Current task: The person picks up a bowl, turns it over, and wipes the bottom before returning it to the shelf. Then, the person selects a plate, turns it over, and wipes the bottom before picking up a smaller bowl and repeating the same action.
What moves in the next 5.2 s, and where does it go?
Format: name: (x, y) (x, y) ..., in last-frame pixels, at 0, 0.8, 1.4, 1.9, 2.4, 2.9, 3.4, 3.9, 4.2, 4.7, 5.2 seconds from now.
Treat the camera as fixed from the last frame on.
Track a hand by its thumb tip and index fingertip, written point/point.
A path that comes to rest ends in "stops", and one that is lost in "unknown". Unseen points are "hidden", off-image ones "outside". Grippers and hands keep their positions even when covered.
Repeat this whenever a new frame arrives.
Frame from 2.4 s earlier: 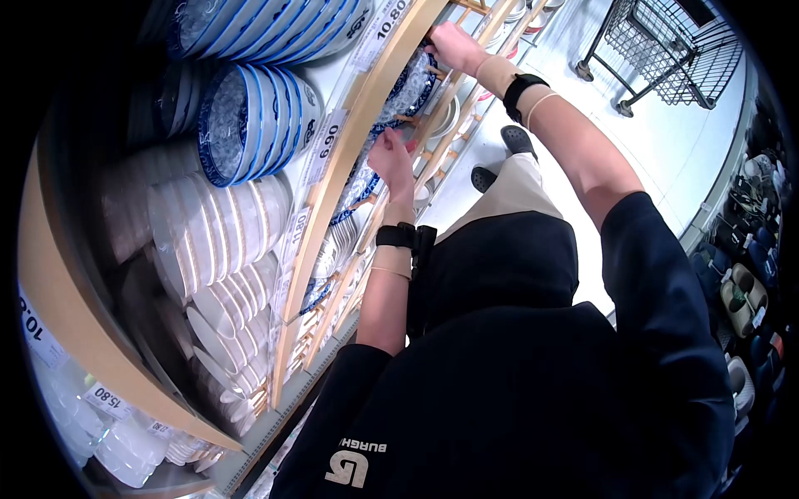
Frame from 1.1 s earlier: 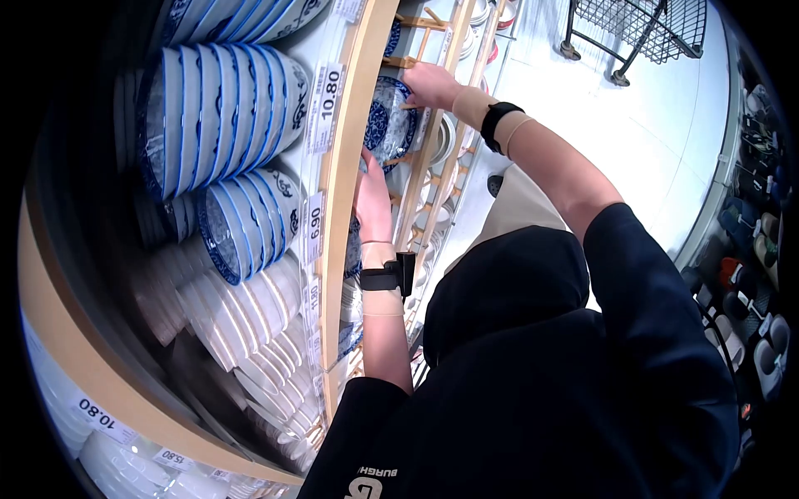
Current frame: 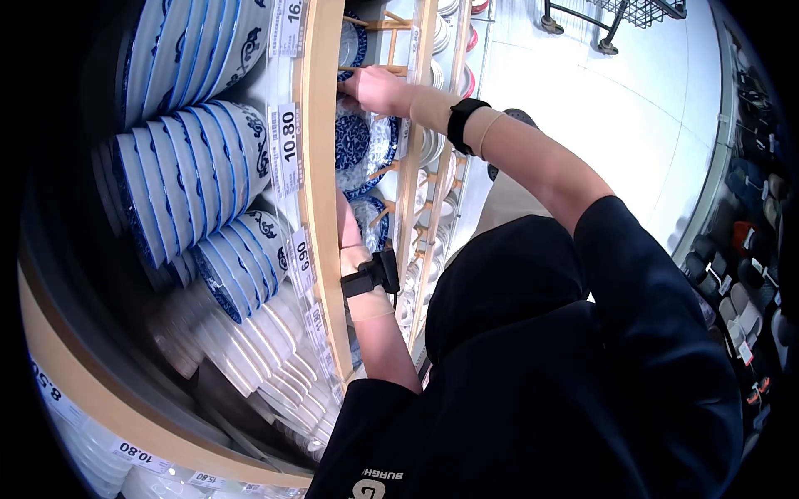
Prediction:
left hand: (319, 174)/(309, 169) (334, 152)/(312, 163) (326, 150)/(309, 158) (329, 153)/(313, 159) (332, 181)/(327, 186) (339, 187)/(326, 183) (346, 189)/(327, 185) (420, 239)/(402, 223) (437, 220)/(402, 206) (431, 212)/(343, 225) (448, 220)/(360, 218)
right hand: (346, 104)/(339, 91) (376, 107)/(370, 94) (376, 106)/(375, 100) (382, 106)/(374, 91) (375, 96)/(374, 91) (377, 89)/(373, 88) (389, 113)/(376, 100) (507, 145)/(482, 139) (554, 133)/(528, 128) (595, 98)/(569, 92) (606, 107)/(582, 100)

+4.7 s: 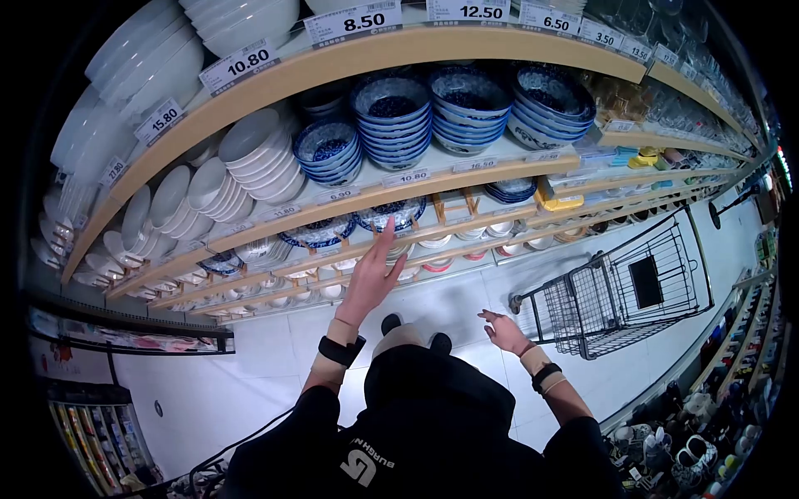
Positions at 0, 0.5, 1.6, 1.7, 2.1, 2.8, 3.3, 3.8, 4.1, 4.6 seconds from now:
smaller blue-and-white patterned dish: (222, 262) (222, 262) (222, 262) (222, 262) (222, 262) (222, 262) (222, 270) (236, 270) (233, 271) (221, 270)
left hand: (403, 258)/(391, 218) (406, 267)/(399, 226) (232, 310)/(228, 291) (238, 310)/(236, 293) (230, 308)/(227, 294) (203, 290)/(205, 280) (208, 281)/(212, 273) stops
right hand: (487, 329)/(479, 314) (487, 336)/(480, 322) (314, 277)/(298, 250) (320, 288)/(307, 263) (300, 293)/(292, 277) (213, 268)/(213, 256) (215, 263)/(216, 254) (227, 260)/(235, 251) (221, 264)/(229, 255) (217, 265)/(216, 256)

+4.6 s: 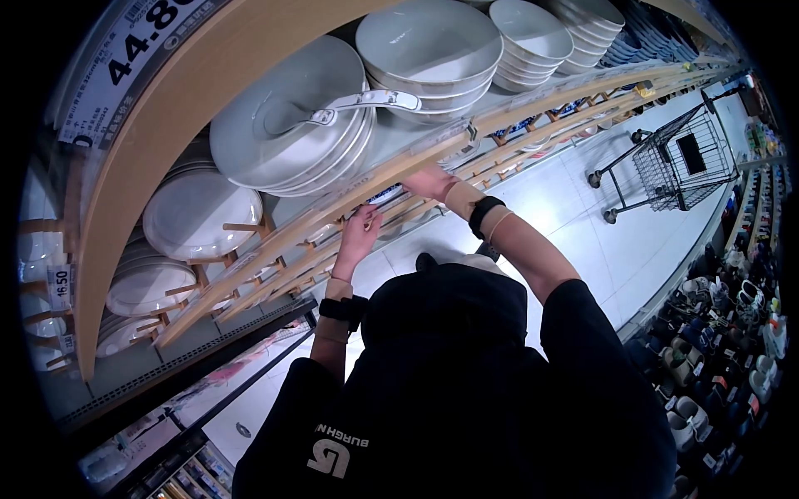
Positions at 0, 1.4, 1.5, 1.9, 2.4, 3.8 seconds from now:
smaller blue-and-white patterned dish: (386, 195) (414, 218) (425, 226) (488, 215) (602, 212) (700, 118)
left hand: (380, 216)/(375, 207) (389, 203)/(394, 187) (400, 216)/(405, 199) (465, 209)/(456, 191) (593, 199)/(583, 188) (693, 103)/(691, 88)
right hand: (404, 181)/(393, 170) (446, 215)/(435, 197) (460, 225)/(451, 204) (511, 211)/(509, 199) (625, 207)/(612, 204) (704, 118)/(708, 112)

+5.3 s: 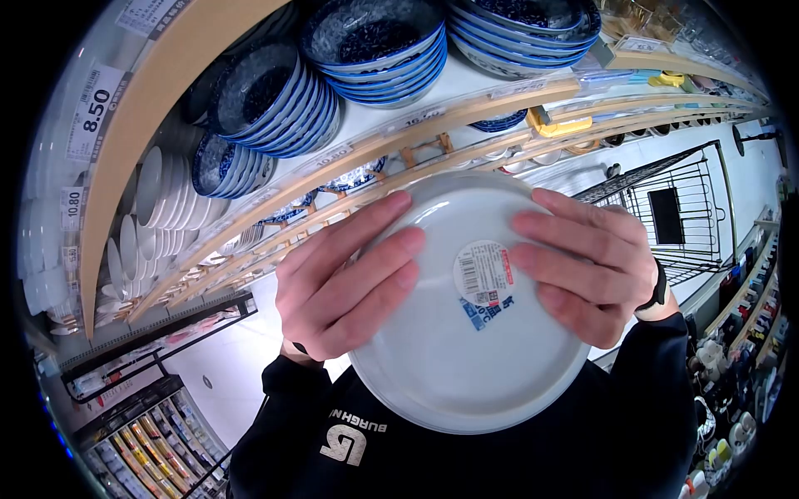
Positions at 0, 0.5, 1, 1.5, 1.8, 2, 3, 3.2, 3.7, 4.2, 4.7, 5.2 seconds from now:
smaller blue-and-white patterned dish: (468, 303) (479, 281) (488, 265) (481, 290) (475, 267) (475, 275) (409, 331) (413, 326) (426, 333) (419, 350) (425, 347) (390, 328)
left hand: (411, 261)/(405, 260) (423, 248)/(405, 249) (427, 238)/(408, 240) (432, 251)/(427, 240) (439, 271)/(434, 254) (444, 276)/(436, 264) (380, 326)/(393, 305) (380, 318)/(392, 292) (389, 358)/(375, 302) (439, 336)/(409, 309) (447, 331)/(424, 302) (359, 341)/(359, 295)
right hand: (536, 274)/(559, 283) (552, 277)/(568, 269) (563, 270)/(578, 255) (532, 249)/(545, 248) (505, 258)/(513, 247) (495, 268)/(501, 259) (428, 314)/(434, 294) (436, 309)/(438, 293) (437, 302)/(420, 289) (413, 315)/(359, 325) (419, 314)/(367, 328) (429, 299)/(438, 282)

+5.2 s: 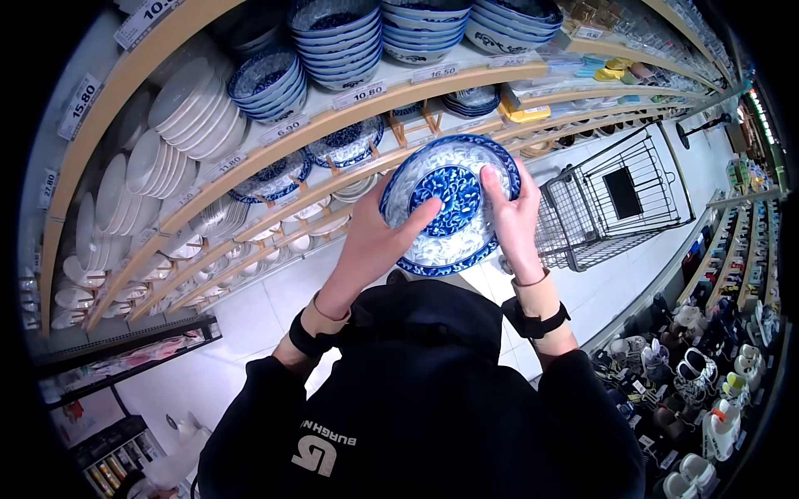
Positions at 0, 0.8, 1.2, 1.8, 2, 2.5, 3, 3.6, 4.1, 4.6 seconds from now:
smaller blue-and-white patterned dish: (449, 203) (426, 231) (427, 231) (433, 243) (415, 221) (397, 176) (400, 237) (449, 160) (451, 116) (432, 117)
left hand: (432, 196)/(419, 170) (362, 224)/(359, 202) (366, 247)/(366, 245) (386, 276)/(383, 274) (366, 207)/(346, 186) (373, 194)/(360, 174) (378, 221)/(378, 212) (428, 159)/(426, 154) (428, 110)/(424, 113) (394, 121)/(386, 121)
right hand: (484, 168)/(484, 162) (482, 186)/(482, 170) (492, 198)/(499, 186) (507, 172)/(495, 138) (475, 167)/(469, 135) (441, 177)/(431, 190) (432, 229)/(428, 244) (477, 154)/(480, 163) (469, 97)/(467, 96) (456, 90)/(457, 95)

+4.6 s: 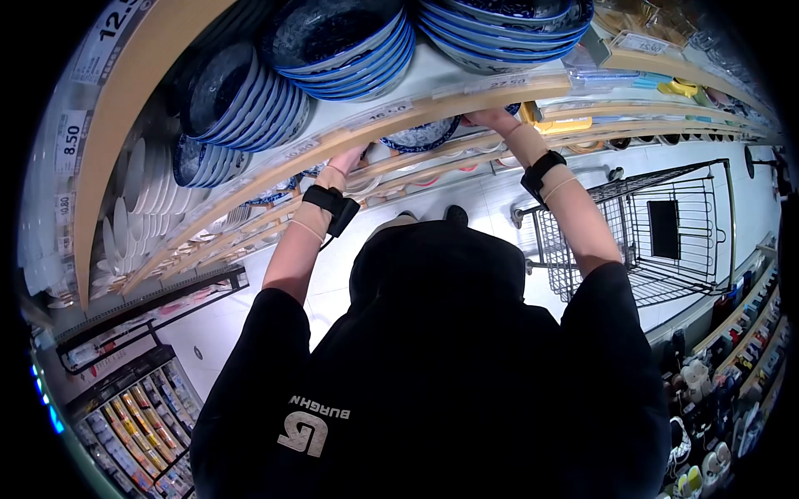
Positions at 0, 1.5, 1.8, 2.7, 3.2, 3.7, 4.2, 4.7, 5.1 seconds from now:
left hand: (376, 136)/(372, 132) (322, 113)/(344, 104) (326, 113)/(342, 110) (376, 121)/(367, 108) (378, 121)/(366, 111) (368, 118)/(361, 114) (369, 120)/(360, 112) (391, 135)/(372, 109) (395, 134)/(377, 108)
right hand: (449, 101)/(452, 106) (435, 108)/(429, 96) (436, 106)/(430, 94) (438, 102)/(434, 88) (438, 104)/(435, 92) (435, 101)/(435, 88) (441, 105)/(442, 91) (442, 137)/(447, 107) (441, 143)/(442, 119)

